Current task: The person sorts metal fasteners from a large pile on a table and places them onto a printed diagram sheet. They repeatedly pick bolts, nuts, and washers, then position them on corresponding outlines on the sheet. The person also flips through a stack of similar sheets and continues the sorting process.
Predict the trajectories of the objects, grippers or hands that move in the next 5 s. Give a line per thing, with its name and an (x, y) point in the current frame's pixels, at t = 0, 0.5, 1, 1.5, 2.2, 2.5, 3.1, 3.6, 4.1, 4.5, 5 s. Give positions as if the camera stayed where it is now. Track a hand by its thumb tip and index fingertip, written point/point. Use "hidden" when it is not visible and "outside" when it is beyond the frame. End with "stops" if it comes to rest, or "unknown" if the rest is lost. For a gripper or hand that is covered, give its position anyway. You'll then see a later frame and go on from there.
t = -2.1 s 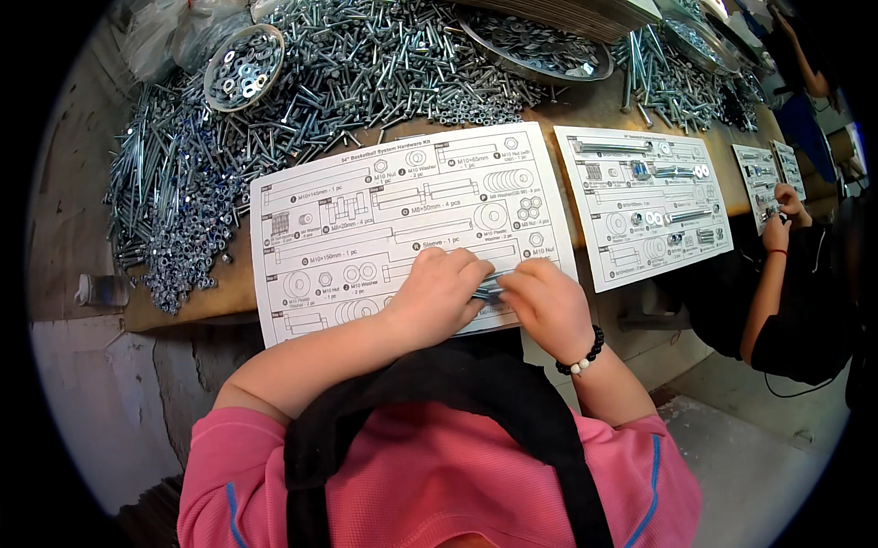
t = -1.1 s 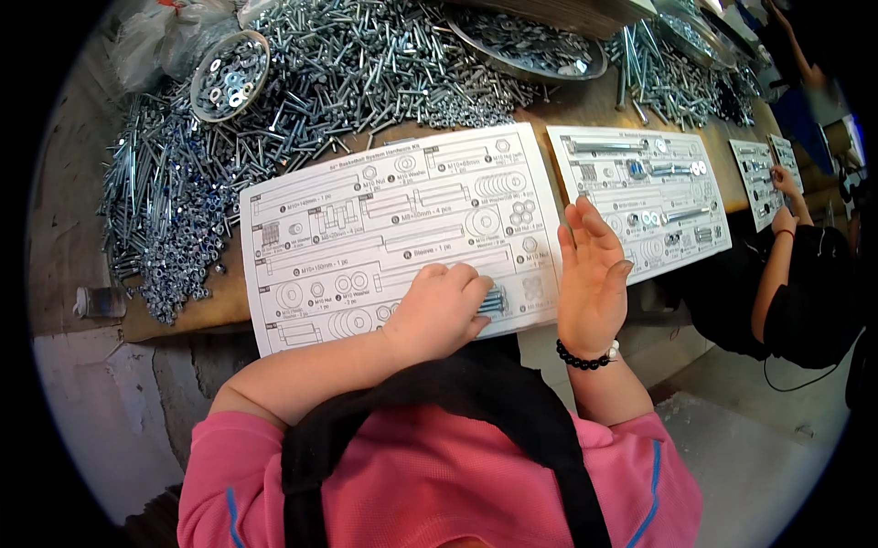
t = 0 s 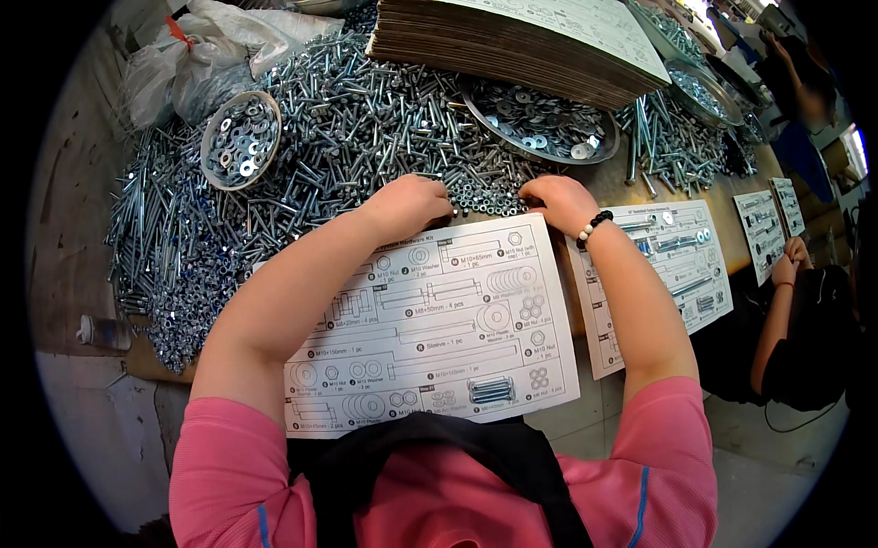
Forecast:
bunch of small hex nuts: hidden (446, 202) (524, 313) (493, 326) (502, 318) (497, 323) (496, 319) (523, 340) (540, 377) stops
small hex nut: hidden (536, 194) (523, 362) (536, 351) (543, 350) (540, 352) (535, 361) (540, 360) (549, 371) hidden hidden
left hand: (432, 218)/(444, 213) (433, 211)/(438, 206) (502, 322)/(511, 315) (475, 334)/(489, 322) (482, 333)/(503, 325) (488, 325)/(491, 314) (485, 322)/(498, 310) (515, 342)/(525, 333) (532, 387)/(547, 361) (532, 384)/(545, 363) (528, 380)/(542, 363)
right hand: (531, 209)/(527, 197) (543, 199)/(542, 193) (534, 364)/(532, 357) (541, 360)/(543, 350) (557, 351)/(562, 344) (551, 350)/(551, 343) (543, 372)/(542, 365) (544, 372)/(544, 356) (554, 380)/(559, 372) (553, 382)/(561, 374) (545, 384)/(545, 375)

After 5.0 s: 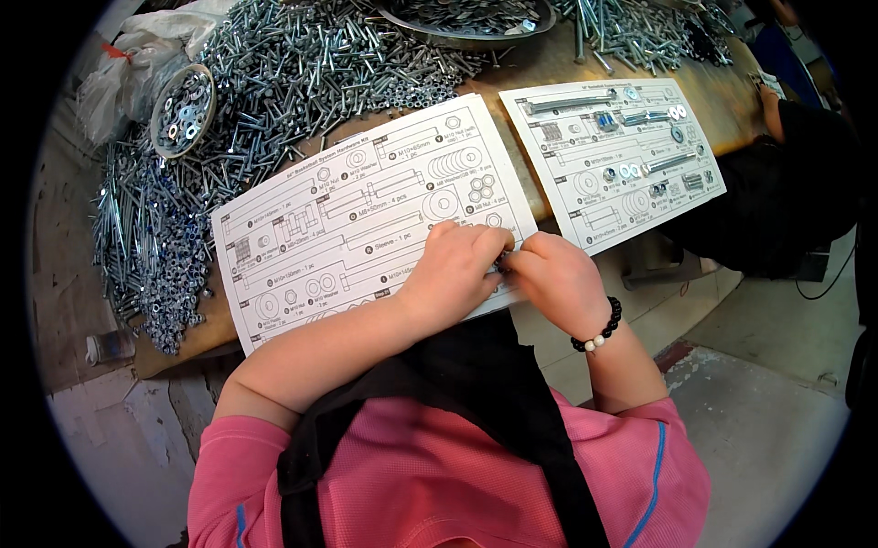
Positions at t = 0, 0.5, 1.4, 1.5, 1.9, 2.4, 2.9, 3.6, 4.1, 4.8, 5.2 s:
left hand: (496, 273)/(505, 249) (488, 278)/(499, 253) (454, 270)/(456, 238) (399, 262)/(393, 233) (319, 273)/(303, 251) (288, 277)/(271, 259) (212, 286)/(192, 269) (243, 290)/(213, 266) (244, 311)/(220, 278) (240, 304)/(228, 302) (229, 306)/(218, 302)
right hand: (516, 276)/(512, 263) (512, 281)/(513, 255) (540, 260)/(536, 243) (538, 264)/(534, 246) (512, 279)/(513, 248) (512, 278)/(512, 250) (502, 191)/(495, 162) (220, 259)/(209, 248) (229, 262)/(227, 259) (235, 287)/(232, 282) (217, 273)/(209, 267)

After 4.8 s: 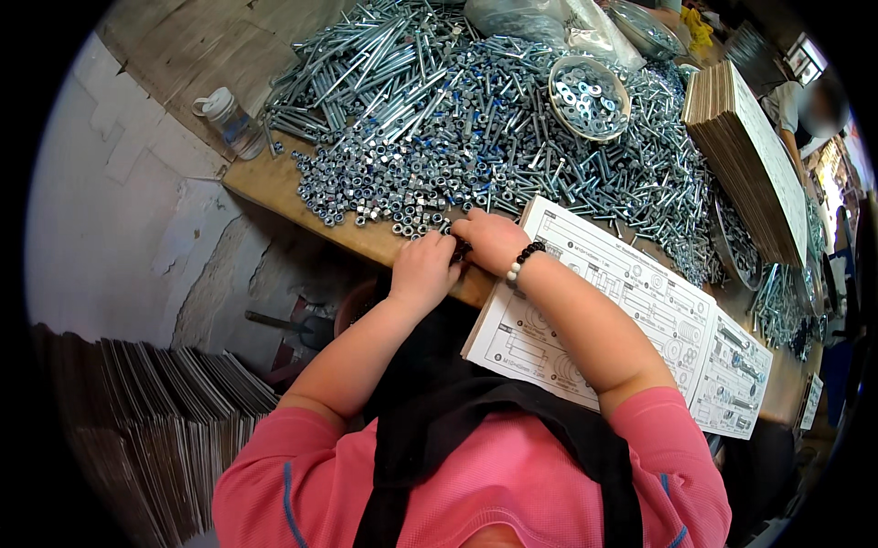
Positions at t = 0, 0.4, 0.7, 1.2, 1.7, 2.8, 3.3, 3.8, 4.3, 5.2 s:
large hex lock nut: hidden (490, 227) (664, 260) (654, 290) (639, 273) (639, 273) (634, 266) (633, 271) (639, 275) (641, 271)
large hex lock nut: hidden hidden hidden hidden (446, 231) (561, 324) stops
pair of large hex nuts: hidden hidden hidden hidden hidden hidden (573, 361) (599, 375) stops
left hand: (458, 263)/(448, 250) (444, 254)/(436, 239) (440, 251)/(439, 236) (432, 245)/(428, 231) (442, 238)/(437, 220) (545, 328)/(556, 313) (563, 367)/(572, 352) (586, 380)/(597, 369) (580, 381)/(600, 362) (502, 243)/(511, 220)
right hand: (467, 247)/(464, 239) (496, 233)/(491, 220) (659, 269)/(661, 253) (646, 296)/(646, 283) (653, 278)/(654, 260) (652, 308)/(656, 294) (627, 273)/(629, 259) (627, 278)/(628, 265) (628, 281)/(631, 269) (639, 249)/(639, 234)

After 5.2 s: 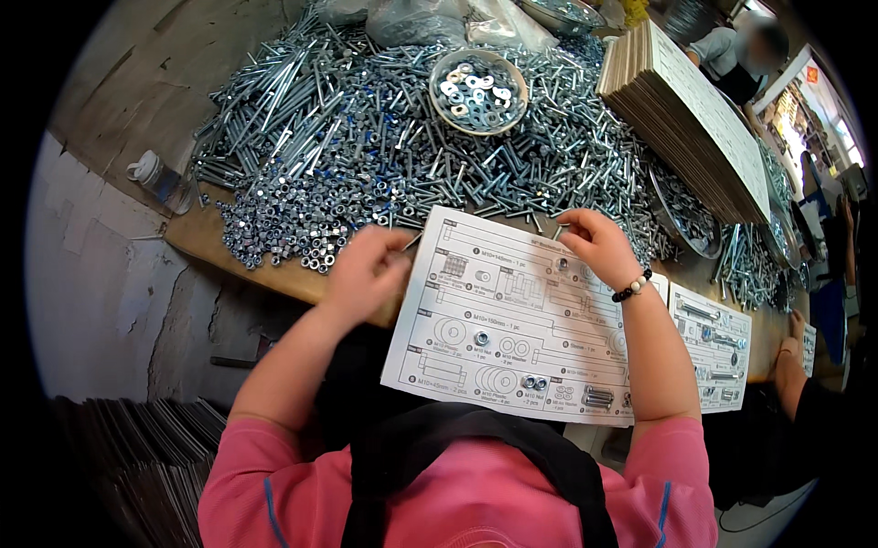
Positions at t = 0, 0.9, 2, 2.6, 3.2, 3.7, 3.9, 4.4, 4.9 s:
pair of short blue-tipped bolts: hidden hidden (394, 221) (383, 226) (486, 275) (500, 286) (499, 281) (502, 279) (516, 282)
pair of short blue-tipped bolts: hidden hidden (400, 184) (386, 200) (520, 257) (540, 283) (540, 283) (526, 282) (529, 286)
left hand: (401, 262)/(405, 238) (366, 239)/(376, 218) (390, 236)/(391, 225) (379, 235)/(385, 222) (478, 280)/(490, 269) (487, 290)/(507, 277) (493, 297)/(508, 267) (500, 294)/(509, 263) (517, 295)/(524, 272)
right hand: (560, 239)/(560, 223) (397, 208)/(399, 204) (409, 189)/(404, 186) (397, 219)/(397, 215) (525, 265)/(515, 253) (554, 293)/(550, 281) (553, 287)/(549, 278) (538, 289)/(542, 285) (541, 298)/(543, 298)

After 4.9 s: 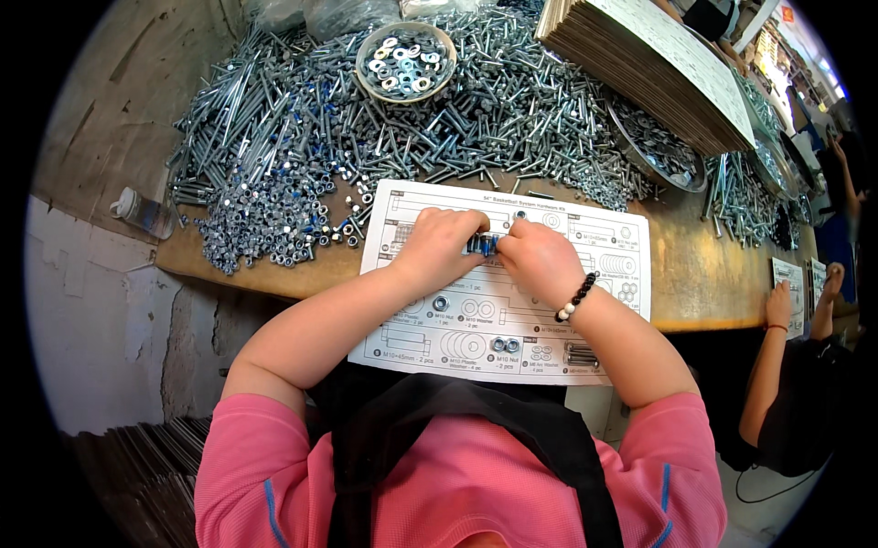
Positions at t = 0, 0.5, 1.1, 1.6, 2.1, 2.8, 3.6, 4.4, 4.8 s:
long silver hex bolt: hidden hidden hidden hidden hidden (295, 145) (441, 109) (460, 210) (450, 206)
long silver hex bolt: hidden hidden hidden hidden hidden (296, 139) (442, 114) (573, 206) (539, 301)
left hand: (480, 257)/(482, 232) (482, 256)/(485, 232) (469, 268)/(471, 233) (294, 161)/(287, 154) (301, 132)/(287, 147) (294, 135)/(295, 153) (372, 187)/(372, 161) (414, 210)/(417, 200) (404, 208)/(409, 184)
right hand: (506, 257)/(510, 257) (506, 258)/(508, 256) (468, 192)/(456, 188) (376, 200)/(364, 179) (316, 182)/(309, 168) (334, 185)/(334, 171) (462, 150)/(471, 157) (562, 211)/(568, 200) (543, 309)/(528, 289)

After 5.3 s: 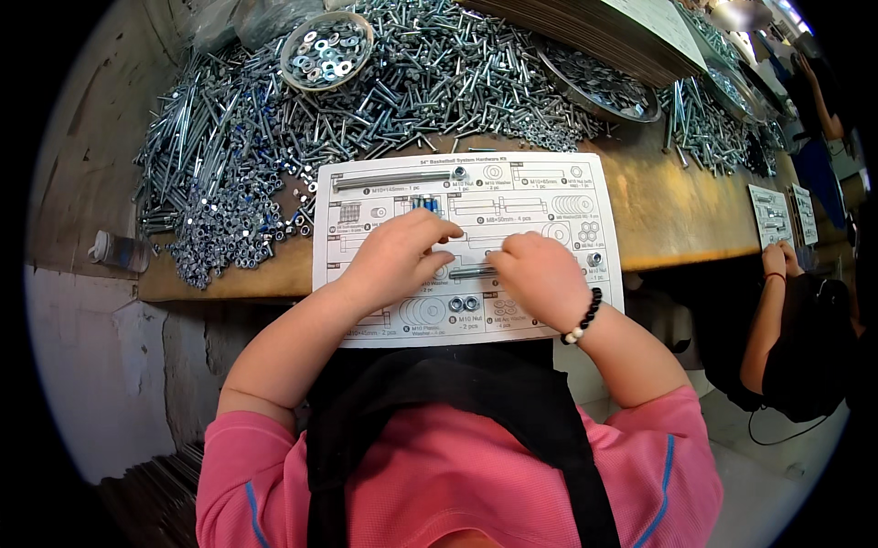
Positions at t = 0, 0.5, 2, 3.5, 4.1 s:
long silver hex bolt: (491, 270) (526, 241) (511, 271) stops
flat silver washer: hidden hidden (322, 75) (427, 152) (423, 171)
flat silver washer: hidden hidden hidden (435, 149) (468, 159)
left hand: (444, 256)/(453, 233) (433, 257)/(440, 227) (328, 90)/(326, 67) (421, 167)/(425, 138) (414, 174)/(412, 168)
right hand: (505, 272)/(498, 265) (549, 248)/(550, 225) (514, 224)/(508, 209) (440, 142)/(436, 142) (474, 159)/(473, 152)

